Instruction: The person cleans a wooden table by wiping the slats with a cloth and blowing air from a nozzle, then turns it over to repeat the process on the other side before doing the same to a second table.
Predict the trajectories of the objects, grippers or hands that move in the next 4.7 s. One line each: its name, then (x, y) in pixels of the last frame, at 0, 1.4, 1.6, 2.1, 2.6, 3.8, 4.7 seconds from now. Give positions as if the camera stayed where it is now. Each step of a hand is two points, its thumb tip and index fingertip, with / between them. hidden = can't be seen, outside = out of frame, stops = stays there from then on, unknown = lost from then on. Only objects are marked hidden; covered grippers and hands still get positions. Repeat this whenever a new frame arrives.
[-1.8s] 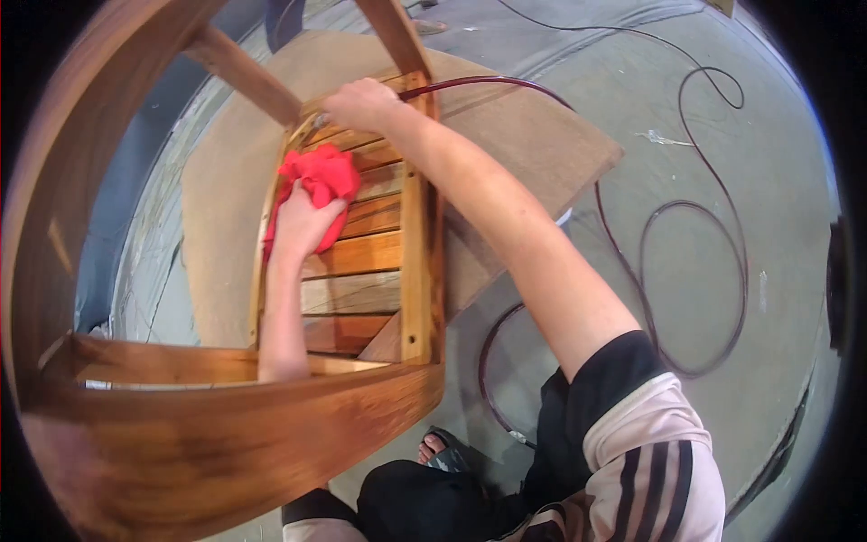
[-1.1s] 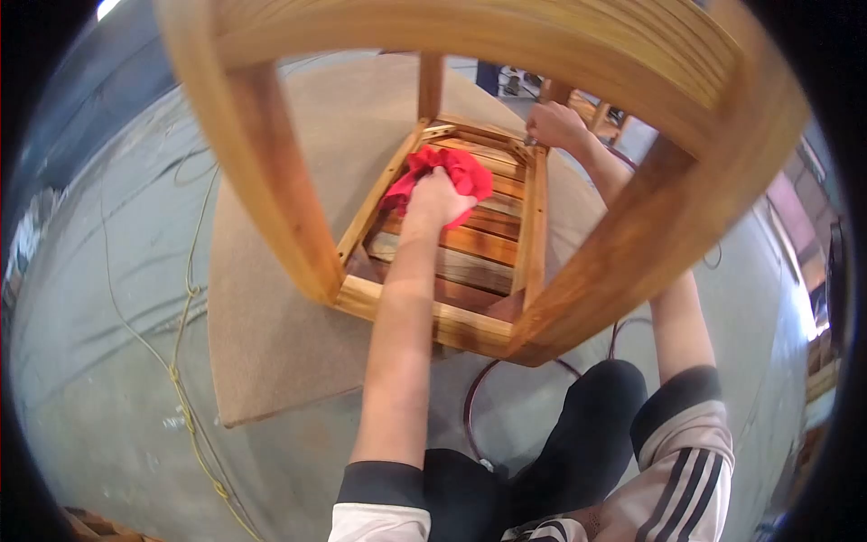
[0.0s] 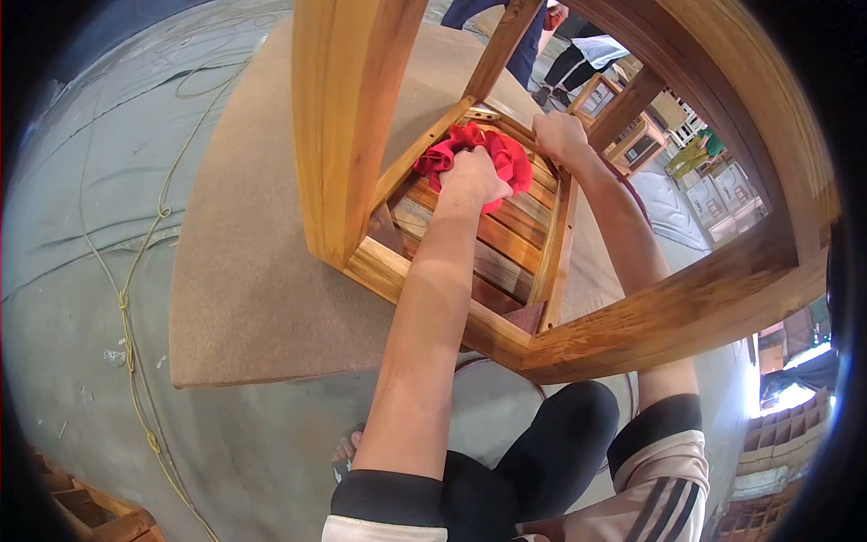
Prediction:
red cloth: (477, 156) (546, 137) (540, 140) (539, 150) (547, 132) (484, 118) (492, 98)
air nozzle with maroon hose: (539, 138) (637, 271) (617, 265) (620, 267) (622, 274) (597, 272) (633, 271)
left hand: (509, 194)/(476, 157) (555, 162)/(552, 143) (552, 163)/(547, 144) (548, 172)/(539, 154) (550, 169)/(530, 154) (500, 126)/(486, 126) (511, 130)/(498, 123)
right hand: (543, 132)/(544, 134) (633, 321)/(642, 274) (618, 314)/(618, 269) (619, 307)/(620, 267) (621, 310)/(622, 278) (601, 306)/(595, 275) (634, 314)/(632, 283)

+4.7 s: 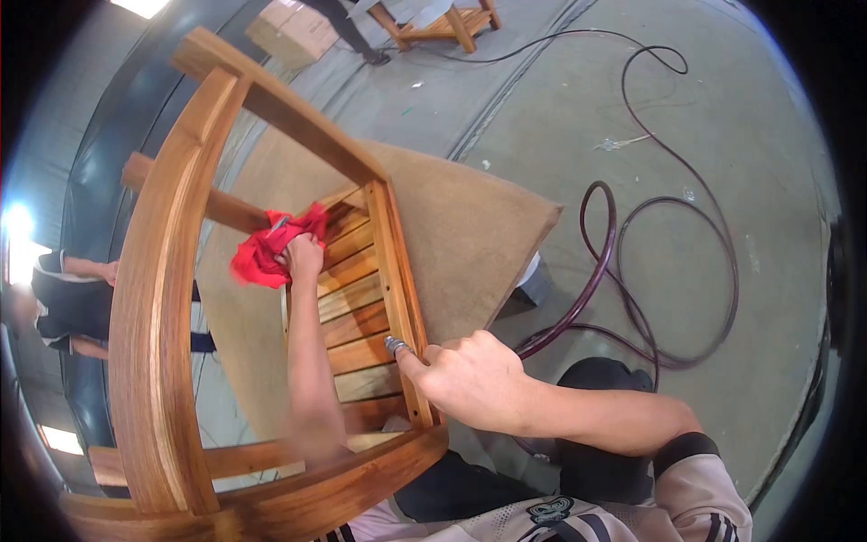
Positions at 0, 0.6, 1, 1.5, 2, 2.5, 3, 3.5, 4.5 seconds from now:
slatted wooden table: (257, 305) (257, 305) (251, 324) (184, 463) (207, 370) (225, 364) stops
red cloth: (276, 248) (298, 272) (317, 291) (290, 456) (250, 381) (245, 446) (240, 357) (241, 399) (255, 425)
air nozzle with maroon hose: (396, 346) (403, 318) (394, 322) (367, 381) (341, 437) (337, 479) (284, 465) (252, 337) (258, 341)
left hand: (312, 238)/(305, 242) (340, 212)/(334, 208) (362, 294)/(355, 302) (259, 456)/(249, 452) (241, 406)/(233, 398) (225, 448)/(223, 441) (262, 354)/(246, 351) (233, 405)/(237, 392) (249, 440)/(243, 425)
right hand: (435, 379)/(416, 345) (444, 346)/(422, 314) (415, 345)/(404, 320) (382, 399)/(368, 388) (373, 453)/(359, 444) (362, 495)/(350, 484) (302, 483)/(296, 470) (251, 332)/(258, 320) (253, 339)/(254, 325)

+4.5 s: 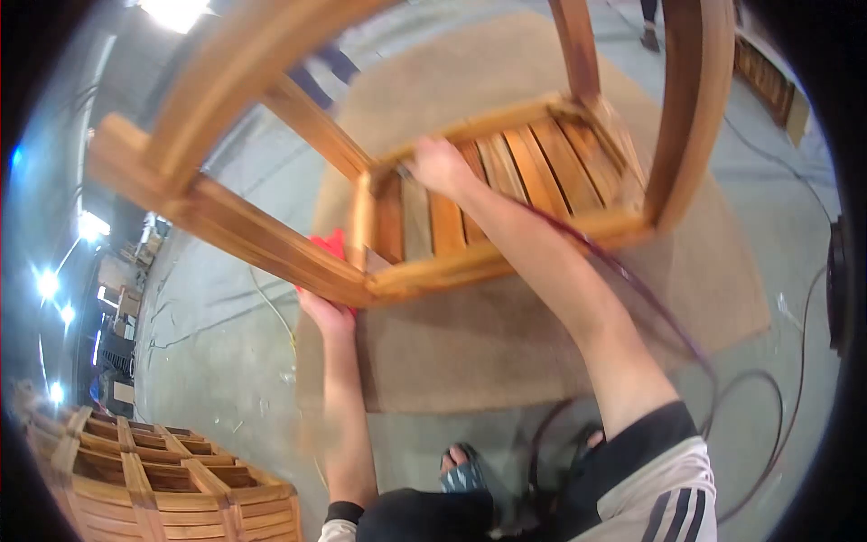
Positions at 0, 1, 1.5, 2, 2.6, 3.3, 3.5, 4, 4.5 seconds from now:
red cloth: (327, 253) (368, 219) (399, 354) (380, 391) (345, 312) (411, 278) (437, 261) (430, 310) (461, 336)
air nozzle with maroon hose: (405, 169) (422, 171) (413, 206) (413, 242) (408, 224) (498, 175) (522, 195) (453, 241) (453, 323)
left hand: (304, 264)/(311, 242) (416, 187)/(408, 186) (420, 340)/(399, 354) (354, 373)/(366, 403) (331, 246)/(316, 240) (463, 200)/(462, 215) (454, 166)/(472, 170) (413, 217)/(459, 206) (394, 238)/(423, 254)
right hand: (403, 163)/(414, 151) (434, 166)/(435, 167) (420, 194)/(420, 188) (418, 226)/(423, 226) (424, 207)/(427, 208) (514, 156)/(514, 148) (531, 171)/(534, 161) (430, 219)/(439, 216) (440, 288)/(441, 294)

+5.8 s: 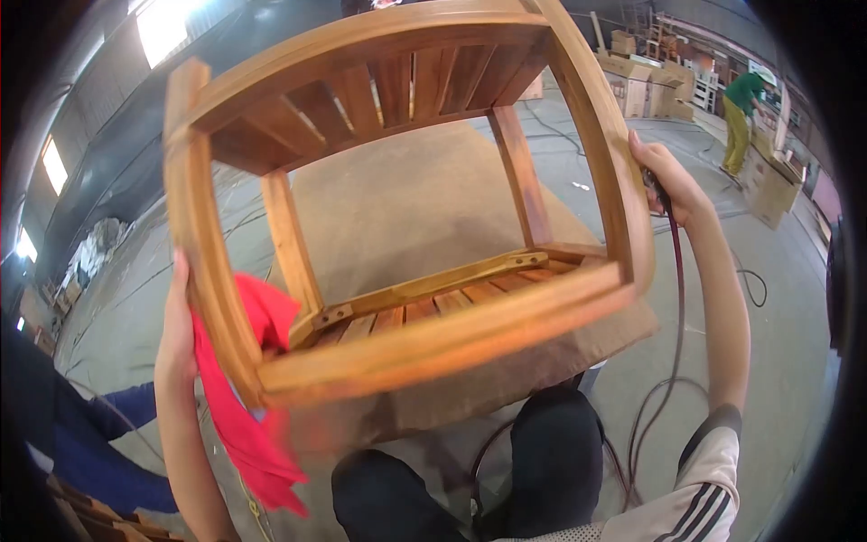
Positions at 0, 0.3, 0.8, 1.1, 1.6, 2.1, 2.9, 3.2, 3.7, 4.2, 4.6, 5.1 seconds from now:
slatted wooden table: (406, 210) (395, 149) (345, 147) (370, 140) (389, 17) (380, 43) (372, 58) stops
red cloth: (251, 386) (260, 280) (260, 202) (237, 188) (129, 150) (200, 87) (235, 50) (235, 59) (209, 39) (202, 52) (214, 43) (162, 90)
air nozzle with maroon hose: (648, 179) (583, 138) (612, 144) (626, 148) outside outside hidden hidden hidden hidden hidden hidden
left hand: (176, 249)/(220, 260) (206, 190)/(232, 187) (215, 143)/(235, 145) (177, 184)/(214, 185) (138, 116)/(157, 148) (177, 88)/(177, 107) (244, 38)/(226, 57) (244, 45)/(239, 57) (223, 38)/(204, 49) (221, 41)/(213, 50) (224, 41)/(216, 45) (182, 74)/(185, 92)
right hand: (629, 132)/(628, 175) (584, 102)/(570, 129) (554, 68)/(548, 93) (604, 126)/(598, 135) outside outside unknown

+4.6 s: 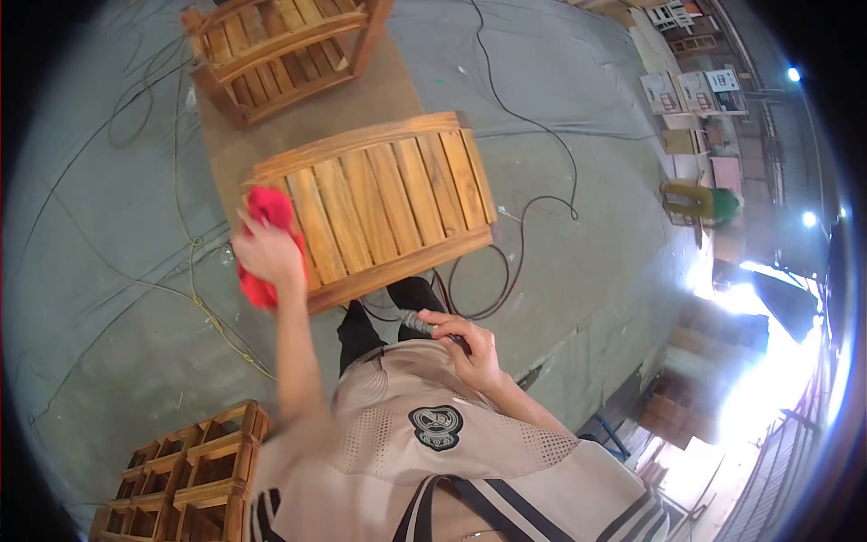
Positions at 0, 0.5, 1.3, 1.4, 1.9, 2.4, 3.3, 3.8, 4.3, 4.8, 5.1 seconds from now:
red cloth: (271, 244) (285, 310) (317, 247) (328, 228) (457, 116) (486, 172) (461, 130) (437, 123) (425, 241) (354, 160) (439, 210)
air nozzle with maroon hose: (417, 322) (485, 277) (520, 250) (534, 244) (540, 227) (552, 241) (558, 279) (549, 302) (484, 293) (470, 295) (487, 283)
left hand: (264, 222)/(241, 211) (286, 292)/(280, 287) (320, 237)/(287, 216) (331, 214)/(295, 199) (472, 118)/(465, 101) (488, 174)/(484, 159) (491, 139)/(480, 127) (460, 125)/(444, 102) (420, 271)/(416, 239) (379, 179)/(358, 171) (445, 229)/(441, 204)
right hand: (442, 339)/(436, 330) (517, 267)/(508, 266) (536, 221)/(524, 221) (549, 225)/(538, 223) (563, 241)/(559, 240) (564, 264)/(563, 261) (565, 301)/(570, 289) (558, 316)/(556, 312) (508, 320)/(507, 315) (489, 320)/(488, 316) (505, 306)/(503, 302)

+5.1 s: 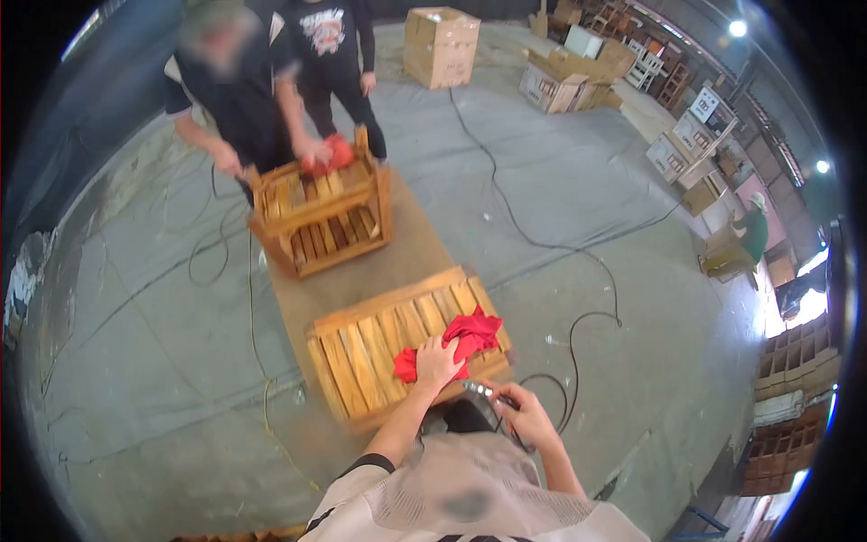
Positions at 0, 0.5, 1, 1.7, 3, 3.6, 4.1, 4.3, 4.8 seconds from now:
red cloth: (454, 344) (411, 295) (318, 348) (336, 352) (499, 448) (499, 452) (508, 448) (513, 445) (504, 448)
air nozzle with maroon hose: (480, 390) (489, 403) (448, 395) (439, 422) hidden (364, 398) (347, 359) (344, 353) (344, 362)
left hand: (462, 359)/(455, 340) (431, 309)/(418, 296) (315, 344)/(304, 345) (350, 362)/(331, 352) (499, 449)/(502, 445) (498, 451)/(502, 447) (517, 447)/(517, 446) (522, 446)/(526, 443) (511, 449)/(517, 445)
right hand: (498, 407)/(495, 403) (500, 427)/(496, 416) (465, 413)/(457, 405) (454, 434)/(444, 417) (374, 397)/(368, 395) (365, 394)/(360, 393) (352, 358)/(348, 355) (348, 350)/(344, 347) (345, 363)/(340, 361)

